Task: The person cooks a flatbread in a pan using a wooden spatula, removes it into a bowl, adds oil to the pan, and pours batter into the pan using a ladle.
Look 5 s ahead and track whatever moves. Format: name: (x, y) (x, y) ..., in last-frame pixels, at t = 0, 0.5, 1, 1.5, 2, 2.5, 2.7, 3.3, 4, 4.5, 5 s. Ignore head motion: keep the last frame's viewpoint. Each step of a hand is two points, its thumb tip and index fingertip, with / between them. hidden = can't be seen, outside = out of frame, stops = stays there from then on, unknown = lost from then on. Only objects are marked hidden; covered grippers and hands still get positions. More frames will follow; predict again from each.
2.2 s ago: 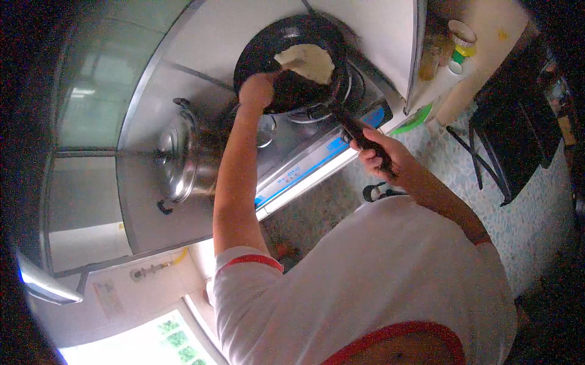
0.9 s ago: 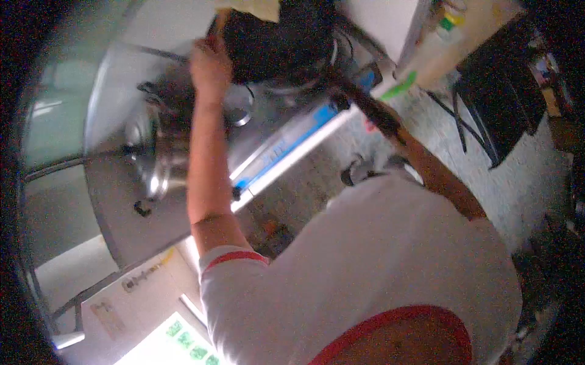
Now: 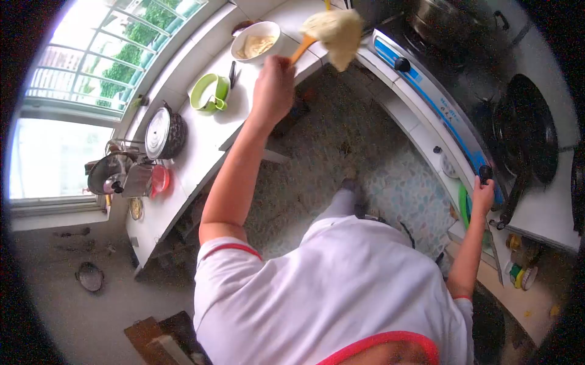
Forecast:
wooden spatula: (304, 46) (246, 53) (257, 44) (314, 107) (312, 109) (311, 101) (324, 98) (381, 88) (504, 154) (519, 145) (505, 116)
folded flatbread: (336, 35) (249, 40) (251, 46) stops
clear bottle of oil: (515, 242) (515, 242) (515, 242) (515, 242) (515, 242) (515, 242) (515, 242) (515, 242) (519, 242) (520, 255) (512, 237)
left hand: (294, 67)/(284, 64) (243, 60)/(240, 61) (250, 62)/(249, 62) (298, 137)/(299, 125) (297, 139)/(298, 127) (299, 133)/(296, 120) (313, 124)/(314, 117) (371, 124)/(370, 127) (502, 202)/(496, 204) (514, 196)/(506, 196) (501, 166)/(494, 169)
right hand: (478, 177)/(487, 180) (482, 178)/(494, 183) (483, 172)/(486, 184) (482, 168)/(487, 178) (487, 175)/(489, 185) (479, 173)/(482, 187) (464, 213)/(466, 220) (471, 275)/(469, 274) (527, 240)/(528, 252) (528, 251)/(531, 262) (522, 231)/(533, 235)

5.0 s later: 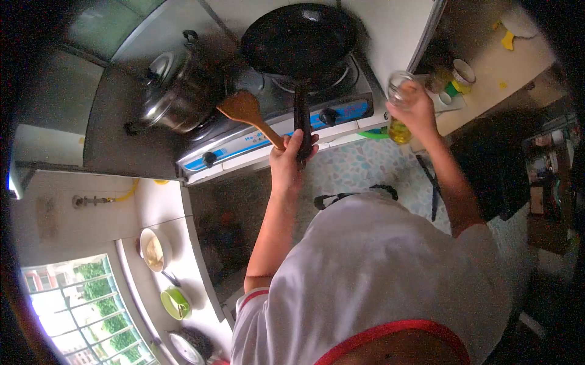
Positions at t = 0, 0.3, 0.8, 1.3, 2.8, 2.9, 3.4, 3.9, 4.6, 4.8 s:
wooden spatula: (248, 113) (220, 126) (201, 130) (202, 126) (206, 124) (206, 124) (208, 120) (279, 97) (228, 161) (210, 197)
clear bottle of oil: (399, 109) (368, 85) (367, 80) (371, 77) (373, 70) (372, 70) (361, 79) (422, 129) (423, 80) (421, 77)
left hand: (296, 132)/(297, 142) (281, 136)/(278, 151) (269, 141)/(263, 152) (269, 141)/(262, 153) (270, 141)/(263, 152) (269, 140)/(263, 153) (274, 140)/(268, 151) (324, 134)/(317, 143) (266, 172)/(272, 178) (235, 206)/(237, 207)
right hand: (389, 104)/(401, 86) (352, 80)/(369, 54) (356, 75)/(368, 55) (358, 74)/(368, 45) (361, 71)/(365, 38) (362, 69)/(365, 36) (353, 77)/(368, 60) (412, 125)/(430, 120) (420, 74)/(426, 71) (419, 69)/(423, 66)

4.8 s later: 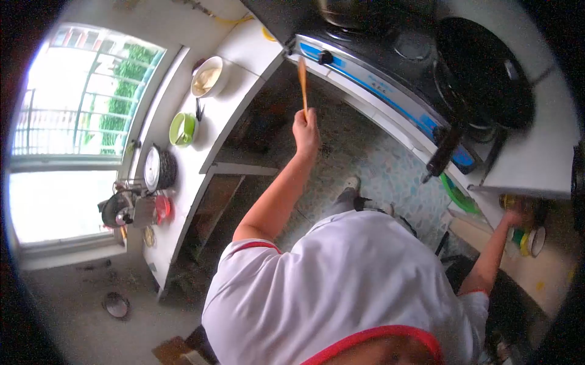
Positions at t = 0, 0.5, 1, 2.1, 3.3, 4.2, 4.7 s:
black wok with long handle: (483, 75) (483, 75) (486, 74) (496, 66) (493, 80) (483, 69) (482, 75)
wooden spatula: (303, 84) (236, 86) stops
left hand: (312, 110)/(312, 112) (236, 100)/(236, 100) (263, 76)/(262, 76) (430, 150)/(432, 143) (418, 157)/(419, 152) (451, 146)/(451, 146) (378, 149)/(381, 154)
right hand: (523, 197)/(526, 200) (477, 202)/(478, 196) (475, 128)/(448, 120) (428, 123)/(425, 121) (419, 126)/(401, 128) (447, 122)/(432, 121) (446, 141)/(439, 131)

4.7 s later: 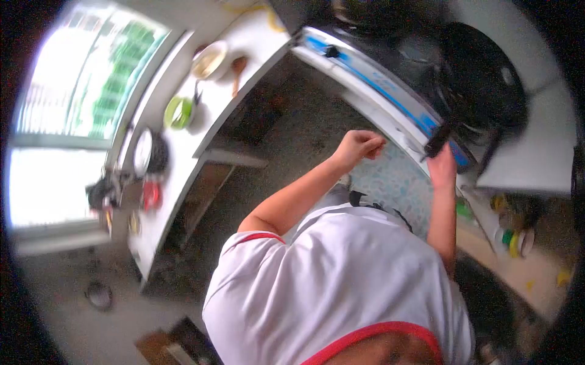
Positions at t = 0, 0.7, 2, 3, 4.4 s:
left hand: (380, 140)/(382, 146) (281, 138)/(283, 144) (428, 140)/(425, 139) (372, 342)/(376, 337) outside
right hand: (443, 139)/(437, 129) (371, 178)/(365, 179) outside outside outside

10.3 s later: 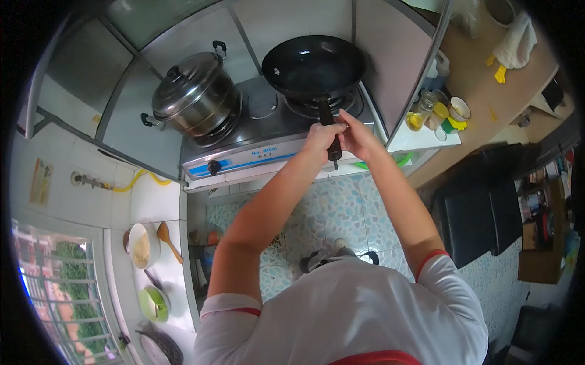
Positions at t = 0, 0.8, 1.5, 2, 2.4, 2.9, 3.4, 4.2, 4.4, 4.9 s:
black wok with long handle: (314, 68) (311, 54) (296, 81) (317, 62) (314, 65) stops
dark chopsticks: (155, 311) (155, 311) (155, 311) (155, 311) (155, 311) (155, 311) (155, 311) (155, 311) (151, 310) (145, 322)
left hand: (341, 120)/(341, 126) (302, 152)/(302, 141) (241, 143)/(244, 141) (319, 147)/(321, 144) (327, 132)/(327, 132) (337, 132)/(337, 131) (277, 204)/(283, 211) (165, 311)/(150, 315) (160, 310)/(149, 310) (139, 323)/(141, 323)
right hand: (340, 112)/(334, 122) (287, 142)/(289, 137) (244, 120)/(230, 137) (303, 126)/(303, 140) (312, 114)/(316, 129) (323, 115)/(322, 130) (307, 191)/(305, 191) (164, 292)/(167, 293) (148, 306)/(156, 312) (157, 316)/(160, 315)

